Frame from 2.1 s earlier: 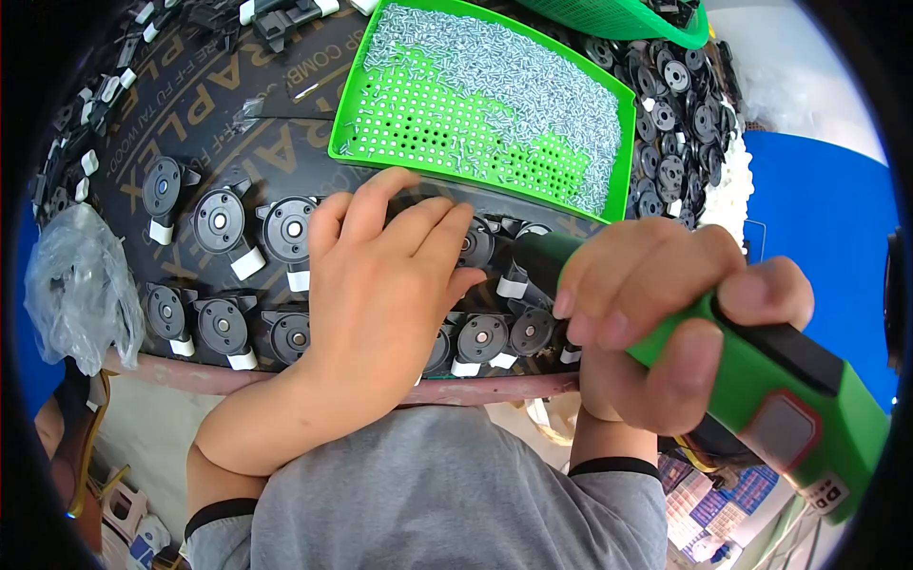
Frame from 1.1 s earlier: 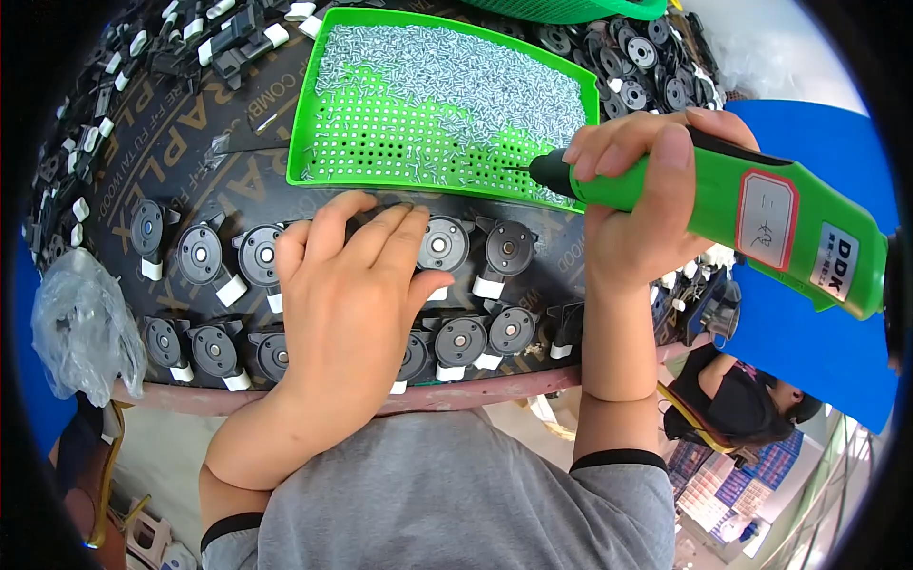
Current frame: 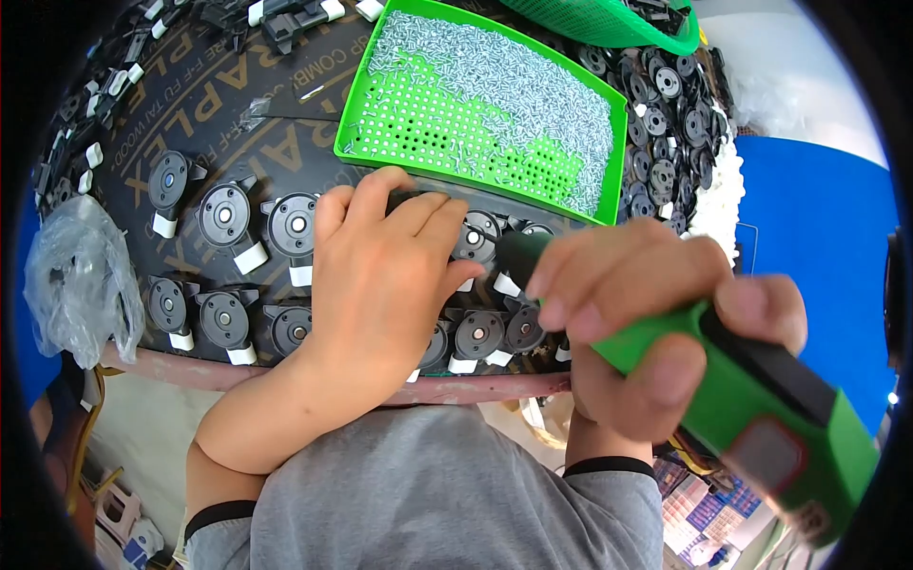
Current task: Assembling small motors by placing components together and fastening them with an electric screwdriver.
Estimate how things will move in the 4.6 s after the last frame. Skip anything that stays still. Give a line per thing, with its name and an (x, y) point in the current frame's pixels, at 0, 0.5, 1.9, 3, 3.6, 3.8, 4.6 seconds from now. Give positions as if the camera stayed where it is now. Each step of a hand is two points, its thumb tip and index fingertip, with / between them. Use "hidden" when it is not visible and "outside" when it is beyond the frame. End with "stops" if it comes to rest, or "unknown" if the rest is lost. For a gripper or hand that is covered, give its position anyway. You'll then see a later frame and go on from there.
green electric screwdriver: (706, 378) (712, 330) (734, 380) (754, 212) (748, 215) (803, 340) (700, 449)
left hand: (458, 268)/(461, 206) (461, 266)/(463, 208) (462, 265)/(468, 196) (446, 242)/(451, 175) (445, 280)/(468, 226) (467, 315)/(484, 266) (509, 347)/(534, 307)
right hand: (695, 403)/(765, 281) (635, 260)/(673, 189) (750, 416)/(803, 323) (715, 146)/(741, 138) (713, 155)/(738, 147) (829, 315)/(841, 279) (689, 429)/(721, 392)

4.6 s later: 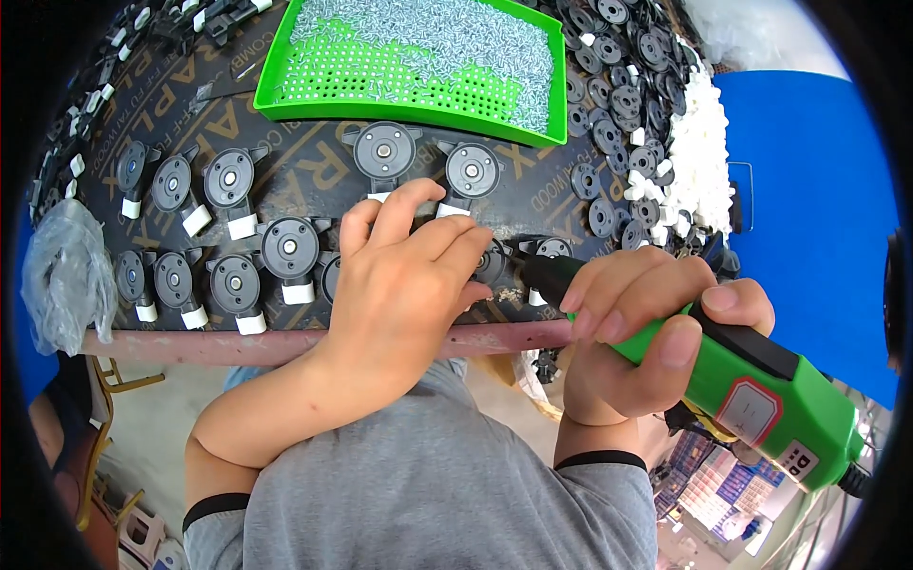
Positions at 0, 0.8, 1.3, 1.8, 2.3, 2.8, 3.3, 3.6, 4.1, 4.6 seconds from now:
green electric screwdriver: (706, 368) (733, 111) (698, 91) (710, 344) (687, 352) (782, 203) (689, 65) (688, 71) (716, 405) (698, 377)
left hand: (466, 291)/(482, 238) (481, 298)/(480, 231) (479, 296)/(482, 232) (474, 288)/(485, 229) (473, 285)/(484, 231) (482, 293)/(486, 233) (482, 295)/(484, 230) (479, 290)/(482, 233) (481, 292)/(496, 226) (480, 290)/(495, 228)
right hand: (682, 335)/(720, 277) (693, 50)/(702, 31) (650, 28)/(669, 23) (713, 396)/(767, 299) (629, 381)/(685, 298) (796, 204)/(792, 115) (633, 17)/outside (632, 18)/outside (701, 438)/(755, 367) (678, 398)/(713, 325)

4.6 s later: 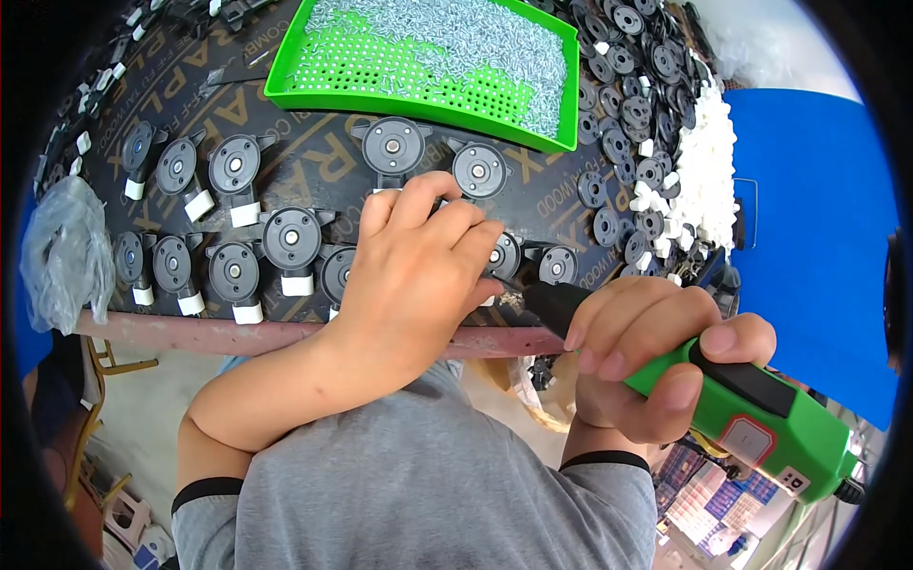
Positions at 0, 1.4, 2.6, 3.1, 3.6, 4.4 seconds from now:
green electric screwdriver: (699, 388) (711, 409) (675, 392) (780, 274) (707, 90) (751, 387)
left hand: (480, 292)/(499, 231) (486, 302)/(484, 284) (478, 290)/(504, 226) (488, 297)/(501, 228) (329, 228)/(337, 161) (540, 315)/(555, 243)
right hand: (678, 408)/(716, 336) (709, 484)/(768, 418) (608, 439)/(666, 377) (827, 311)/(833, 232) (668, 36)/(681, 23) (775, 394)/(800, 339)

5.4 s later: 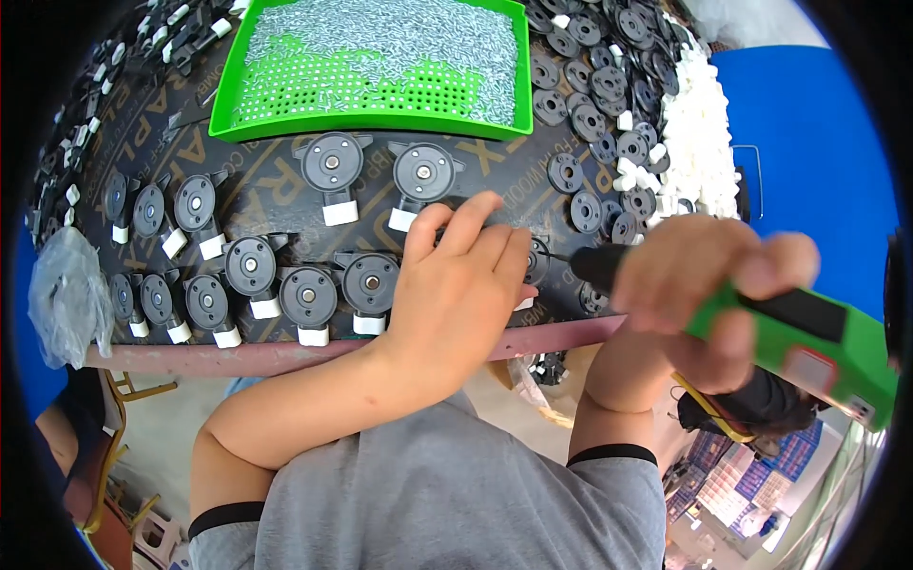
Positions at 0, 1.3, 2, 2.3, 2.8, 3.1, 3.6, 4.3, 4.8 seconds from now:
green electric screwdriver: (749, 325) (782, 148) (727, 317) (723, 313) (724, 259) (691, 37) (655, 19) (723, 353) (705, 359)
left hand: (516, 291)/(517, 236) (500, 270)/(494, 202) (499, 268)/(490, 205) (498, 267)/(489, 203) (498, 264)/(485, 207) (494, 265)/(481, 200) (500, 272)/(493, 204) (505, 263)/(502, 200) (507, 256)/(502, 198)
right hand: (741, 333)/(762, 272) (799, 100)/(747, 41) (709, 277)/(728, 211) (707, 279)/(719, 210) (741, 235)/(729, 157) outside outside (707, 339)/(733, 259) (660, 360)/(700, 272)

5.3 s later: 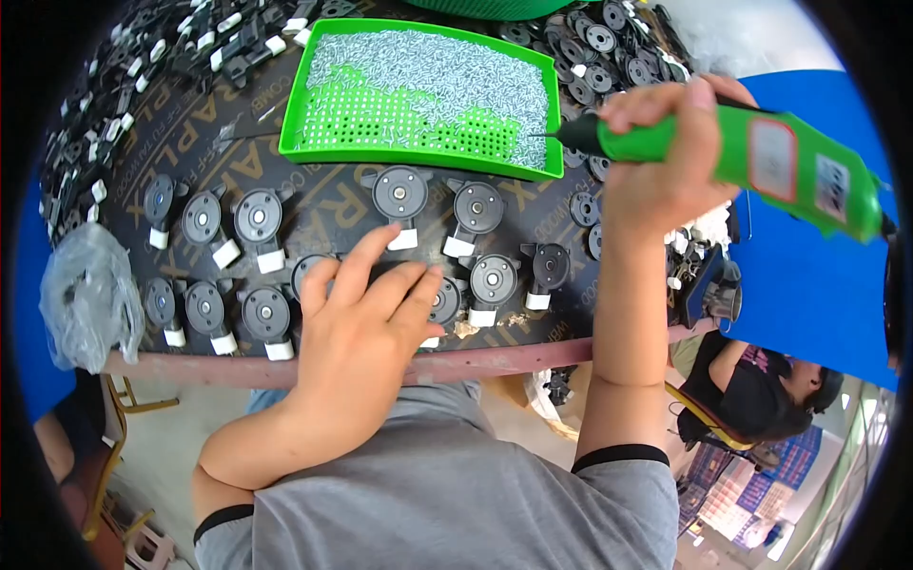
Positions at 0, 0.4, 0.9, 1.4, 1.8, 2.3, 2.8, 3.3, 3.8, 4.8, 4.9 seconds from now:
green electric screwdriver: (730, 145) (670, 110) (749, 192) (611, 381) (614, 365) (595, 361) (672, 97) (673, 110) (584, 374) (651, 81) (658, 82)
left hand: (425, 329)/(428, 274) (432, 331)/(432, 274) (438, 333)/(435, 274) (430, 332)/(430, 272) (431, 333)/(434, 272) (428, 328)/(428, 272) (447, 334)/(433, 276) (442, 335)/(429, 271) (443, 329)/(431, 272) (445, 332)/(429, 259) (443, 331)/(430, 256)
right hand: (688, 80)/(703, 67) (628, 62)/(642, 53) (765, 161)/(728, 121) (602, 430)/(641, 346) (620, 405)/(652, 318) (552, 413)/(591, 327) (628, 50)/(635, 34) (638, 56)/(643, 43) (575, 431)/(623, 323) (600, 34)/(611, 20) (599, 36)/(606, 23)

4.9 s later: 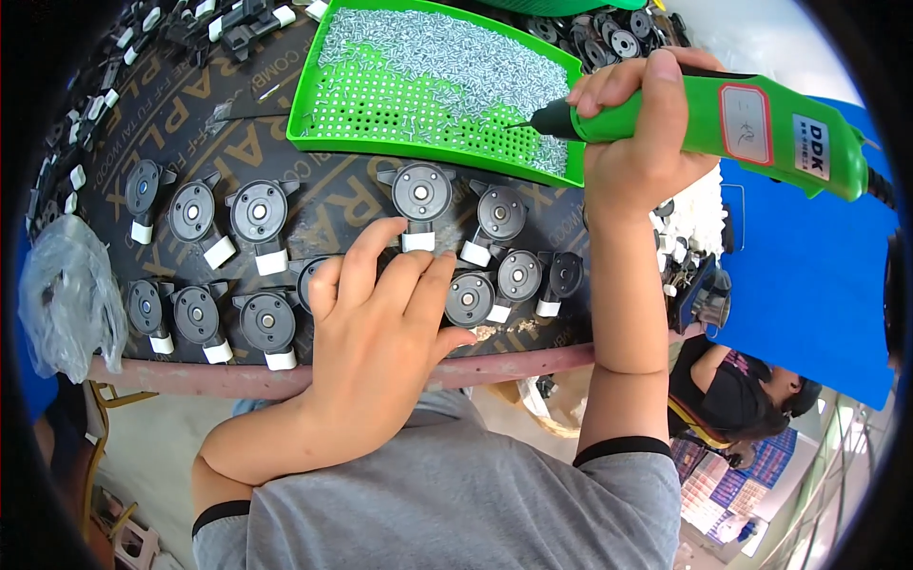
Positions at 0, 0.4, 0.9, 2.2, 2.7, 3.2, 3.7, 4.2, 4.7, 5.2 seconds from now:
green electric screwdriver: (706, 117) (706, 125) (652, 450) (735, 150) (705, 125) (678, 447) (612, 463) (752, 183) (700, 124) (614, 456)
left hand: (455, 337)/(447, 261) (458, 342)/(451, 267) (460, 331)/(456, 270) (409, 354)/(403, 287) (434, 350)/(421, 289) (432, 349)/(427, 291) (433, 345)/(429, 286) (455, 354)/(438, 276) (443, 351)/(426, 284) (441, 342)/(429, 286)
right hand: (659, 61)/(663, 47) (668, 69)/(668, 58) (637, 487)/(693, 422) (707, 91)/(712, 77) (667, 72)/(674, 64) (736, 472)/(748, 410) (529, 488)/(588, 429) (735, 134)/(738, 107) (656, 71)/(672, 52) (615, 511)/(667, 443)

